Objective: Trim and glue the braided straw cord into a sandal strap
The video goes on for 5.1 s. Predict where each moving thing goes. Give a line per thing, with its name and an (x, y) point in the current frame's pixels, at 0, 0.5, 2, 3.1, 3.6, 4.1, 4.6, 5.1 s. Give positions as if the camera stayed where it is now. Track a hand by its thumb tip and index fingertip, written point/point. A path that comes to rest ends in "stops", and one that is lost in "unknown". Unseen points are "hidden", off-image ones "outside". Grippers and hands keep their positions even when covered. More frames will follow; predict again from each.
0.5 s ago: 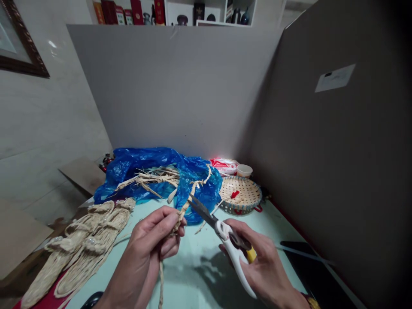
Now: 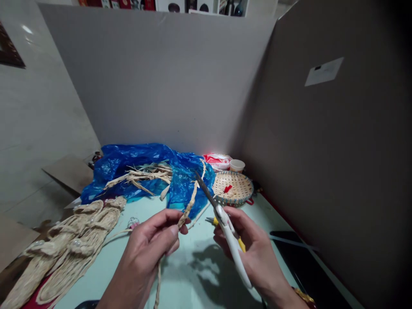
white-handled scissors: (221, 214) (209, 218) (213, 218) (207, 239) (206, 239) (231, 198) (275, 208) (240, 172)
long braided straw cord: (181, 223) (202, 237) (201, 244) (177, 249) (182, 245) (201, 235) (194, 239) (174, 206)
left hand: (185, 221)/(187, 217) (209, 243)/(209, 237) (202, 243)/(201, 231) (181, 234)/(179, 217) (185, 233)/(180, 223) (204, 239)/(198, 245) (182, 239)/(177, 250) (166, 206)/(164, 212)
right hand: (216, 233)/(217, 216) (209, 237)/(214, 217) (199, 253)/(215, 224) (229, 257)/(213, 224) (228, 248)/(213, 232) (214, 232)/(223, 208) (245, 245)/(258, 218) (236, 189)/(243, 178)

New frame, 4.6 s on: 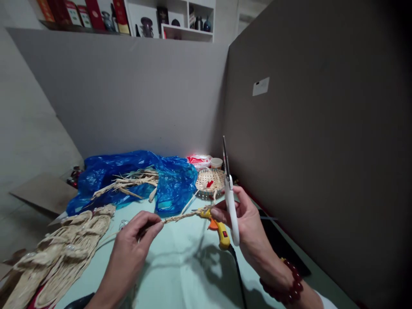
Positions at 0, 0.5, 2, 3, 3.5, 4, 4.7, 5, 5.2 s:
white-handled scissors: (229, 186) (210, 166) (244, 133) (191, 234) (194, 235) (202, 219) (196, 233) (197, 222) (206, 208)
long braided straw cord: (175, 218) (159, 199) (140, 223) (153, 229) (150, 234) (147, 233) (150, 236) (154, 236) (160, 236)
left hand: (166, 220)/(163, 229) (152, 198)/(151, 204) (137, 222)/(138, 227) (151, 231)/(150, 228) (148, 234)/(149, 231) (146, 234)/(145, 231) (150, 238)/(151, 236) (151, 237)/(153, 235) (156, 238)/(158, 237)
right hand: (208, 213)/(221, 197) (207, 179)/(213, 170) (229, 141)/(240, 135) (212, 238)/(193, 218) (215, 235)/(196, 218) (217, 227)/(201, 215) (217, 233)/(196, 217) (214, 228)/(200, 217) (198, 222)/(199, 214)

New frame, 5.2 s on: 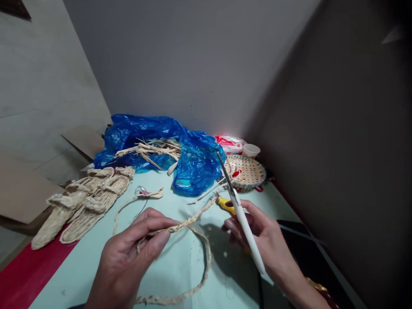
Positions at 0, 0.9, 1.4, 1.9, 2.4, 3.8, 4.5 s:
white-handled scissors: (237, 206) (265, 169) (252, 170) (242, 174) (243, 176) (242, 180) (236, 185)
long braided straw cord: (176, 227) (221, 213) (215, 211) (213, 202) (213, 204) (186, 173) (183, 173)
left hand: (171, 229)/(174, 228) (226, 213)/(221, 218) (218, 202)/(211, 216) (212, 199)/(207, 201) (214, 208)/(207, 202) (191, 173)/(186, 175) (189, 174)/(184, 177)
right hand: (225, 221)/(225, 209) (236, 189)/(235, 184) (229, 191)/(228, 188) (215, 207)/(229, 190) (214, 213)/(232, 192) (266, 189)/(250, 163) (261, 192)/(242, 170)

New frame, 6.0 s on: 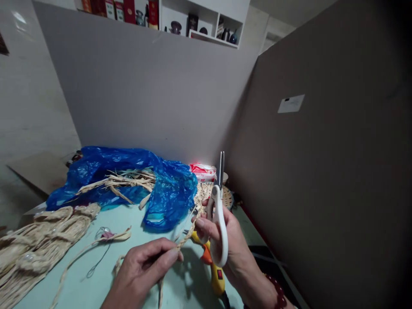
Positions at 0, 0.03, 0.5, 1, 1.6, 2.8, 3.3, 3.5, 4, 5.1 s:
white-handled scissors: (217, 195) (218, 195) (210, 200) (208, 206) (204, 207) (192, 224) (192, 221) (193, 223) (198, 213) (191, 229)
long braided straw cord: (182, 244) (183, 243) (183, 244) (183, 242) (168, 229) (152, 218) (152, 215) (154, 216) (153, 217) (156, 226)
left hand: (182, 245)/(181, 268) (182, 244)/(182, 269) (187, 246)/(184, 264) (184, 246)/(180, 259) (169, 233)/(161, 230) (149, 227)/(148, 229) (147, 228)/(149, 221) (146, 233)/(148, 223) (148, 223)/(151, 213) (159, 228)/(160, 228)
right hand: (196, 219)/(203, 207) (196, 219)/(204, 206) (189, 235)/(203, 208) (186, 238)/(202, 209) (189, 233)/(197, 213) (209, 228)/(199, 207) (212, 226)/(201, 207) (212, 227)/(201, 210) (207, 224)/(197, 217) (207, 231)/(197, 210)

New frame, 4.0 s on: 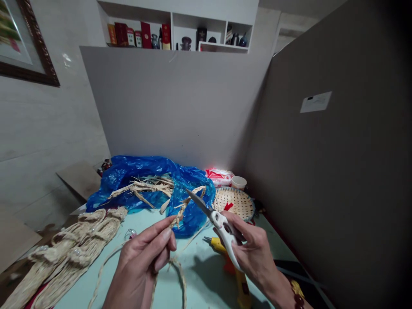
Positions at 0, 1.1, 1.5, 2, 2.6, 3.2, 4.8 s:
white-handled scissors: (218, 220) (212, 235) (211, 235) (211, 234) (226, 211) (243, 204) (211, 249)
long braided straw cord: (176, 221) (180, 230) (181, 230) (179, 229) (186, 235) (205, 252) (166, 210)
left hand: (173, 227)/(174, 218) (183, 232)/(183, 233) (187, 235)/(183, 257) (184, 234)/(181, 224) (185, 238)/(187, 244) (206, 255)/(206, 264) (174, 218)/(172, 227)
right hand: (228, 231)/(217, 224) (228, 239)/(217, 217) (231, 240)/(217, 218) (231, 242)/(215, 224) (213, 225)/(217, 217) (222, 230)/(224, 215) (214, 289)/(214, 290)

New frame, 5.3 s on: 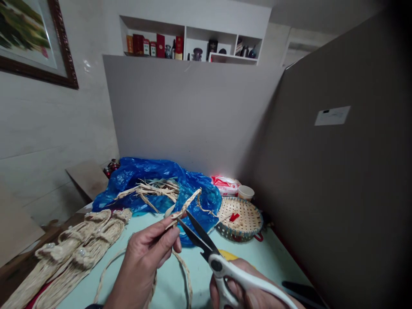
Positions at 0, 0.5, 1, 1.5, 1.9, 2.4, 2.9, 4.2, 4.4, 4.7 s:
white-handled scissors: (217, 265) (215, 264) (212, 261) (203, 271) (203, 269) (202, 265) (200, 262) (243, 216) (236, 216) (215, 253)
long braided straw cord: (176, 217) (177, 215) (177, 213) (174, 215) (169, 215) (175, 221) (180, 231) (208, 251) (195, 235) (174, 214)
left hand: (184, 228)/(179, 237) (182, 228)/(180, 229) (177, 225)/(175, 206) (166, 222)/(169, 216) (163, 222)/(161, 218) (168, 228)/(167, 228) (174, 232)/(175, 234) (209, 251)/(210, 256) (197, 236)/(197, 240) (178, 215)/(177, 217)
right hand: (221, 294)/outside (222, 295)/(211, 304) (219, 302)/(207, 294) outside unknown

